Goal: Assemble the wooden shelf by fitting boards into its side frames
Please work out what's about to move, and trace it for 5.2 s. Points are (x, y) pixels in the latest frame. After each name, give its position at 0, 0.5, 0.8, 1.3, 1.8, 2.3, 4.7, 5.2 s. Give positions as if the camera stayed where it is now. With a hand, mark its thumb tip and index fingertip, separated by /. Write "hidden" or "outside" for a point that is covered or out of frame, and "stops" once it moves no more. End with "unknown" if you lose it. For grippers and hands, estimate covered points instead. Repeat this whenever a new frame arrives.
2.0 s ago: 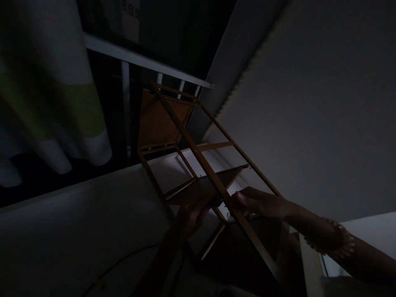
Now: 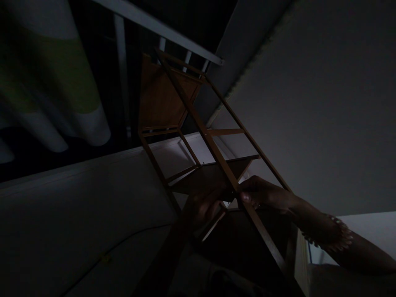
wooden shelf frame: (212, 153) (212, 154) (211, 153) (210, 153) (203, 154) (206, 165) (216, 163) (216, 163)
wooden shelf board: (212, 177) (212, 178) (210, 177) (207, 178) (199, 173) (199, 167) (188, 170) (176, 179)
left hand: (218, 198)/(228, 185) (218, 199)/(228, 188) (218, 199)/(227, 187) (215, 197)/(225, 190) (212, 192)/(220, 181) (226, 196)/(222, 187) unknown
right hand: (241, 199)/(249, 206) (241, 201)/(249, 206) (240, 199)/(254, 205) (239, 195)/(244, 206) (234, 189)/(226, 200) (232, 186)/(227, 203) unknown

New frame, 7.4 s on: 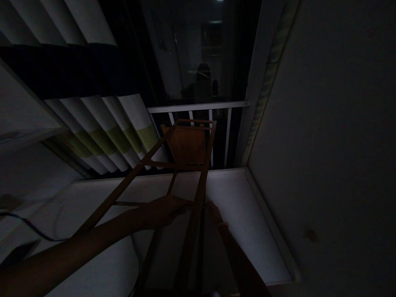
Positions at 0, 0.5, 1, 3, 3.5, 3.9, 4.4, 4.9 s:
wooden shelf frame: (175, 186) (175, 186) (175, 186) (175, 186) (169, 200) (164, 203) stops
wooden shelf board: (161, 205) (160, 205) (161, 206) (165, 204) (158, 204) (161, 191) (154, 205) (168, 187)
left hand: (187, 210)/(198, 210) (186, 211)/(198, 209) (190, 212)/(199, 212) (178, 210)/(193, 203) (188, 276)/(191, 243) (188, 267)/(185, 250) (187, 262)/(180, 250) (188, 269)/(183, 256)

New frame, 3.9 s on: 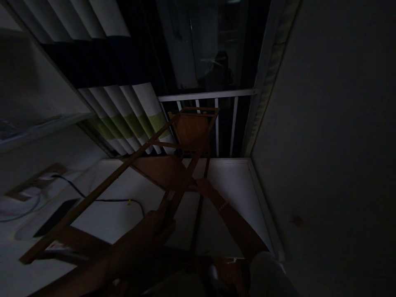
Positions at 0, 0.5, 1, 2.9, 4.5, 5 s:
wooden shelf frame: (164, 177) (164, 176) (165, 175) (162, 185) (121, 190) (88, 186)
wooden shelf board: (166, 172) (159, 182) (172, 168) (188, 171) (193, 200) (193, 200)
left hand: (174, 222)/(174, 212) (172, 218)/(169, 210) (173, 222)/(171, 215) (107, 186)/(103, 195) (94, 193)/(106, 198) (75, 236)/(88, 240)
right hand: (190, 187)/(195, 186) (196, 182)/(195, 182) (195, 180)/(195, 182) (199, 183)/(199, 180) (238, 198)/(237, 193) (41, 270)/(60, 250)

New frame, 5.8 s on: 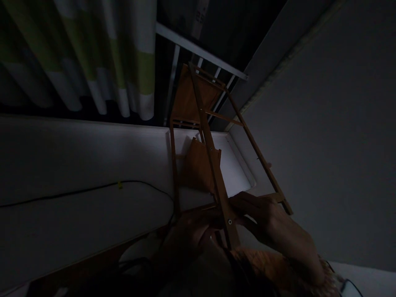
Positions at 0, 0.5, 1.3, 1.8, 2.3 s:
wooden shelf frame: (213, 148) (206, 151) (197, 156) stops
left hand: (212, 225)/(224, 217) (211, 226)/(220, 224) stops
right hand: (237, 219)/(228, 211) (238, 222)/(228, 211) (237, 227)/(225, 220) (235, 226)/(229, 222) (226, 228)/(223, 221)

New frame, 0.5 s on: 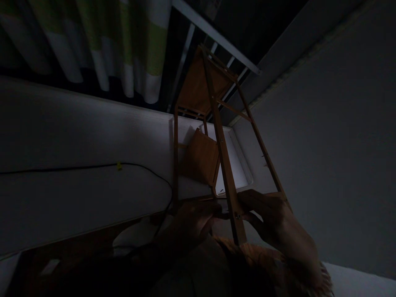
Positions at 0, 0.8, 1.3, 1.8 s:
wooden shelf frame: (218, 140) (209, 143) stops
right hand: (243, 214)/(234, 203) (244, 218)/(232, 211) (241, 218)/(236, 212) (231, 219)/(229, 211)

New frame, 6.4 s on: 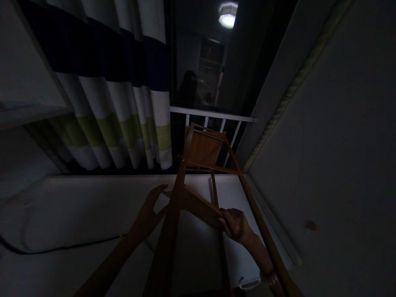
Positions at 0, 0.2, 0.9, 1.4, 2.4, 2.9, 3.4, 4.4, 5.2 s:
wooden shelf frame: (207, 194) (207, 194) (207, 194) (207, 194) (196, 208) (195, 203) (192, 201) (192, 210) (160, 246)
wooden shelf board: (198, 206) (195, 207) (196, 211) (186, 240) (180, 244) (176, 241) (177, 242) (177, 243) (180, 245)
right hand: (220, 219)/(217, 212) (224, 222)/(221, 218) (225, 227)/(223, 218) (357, 231)/(338, 230) (179, 176)/(172, 185) (178, 178)/(175, 189) (178, 178)/(176, 189) (174, 182)/(174, 191) unknown

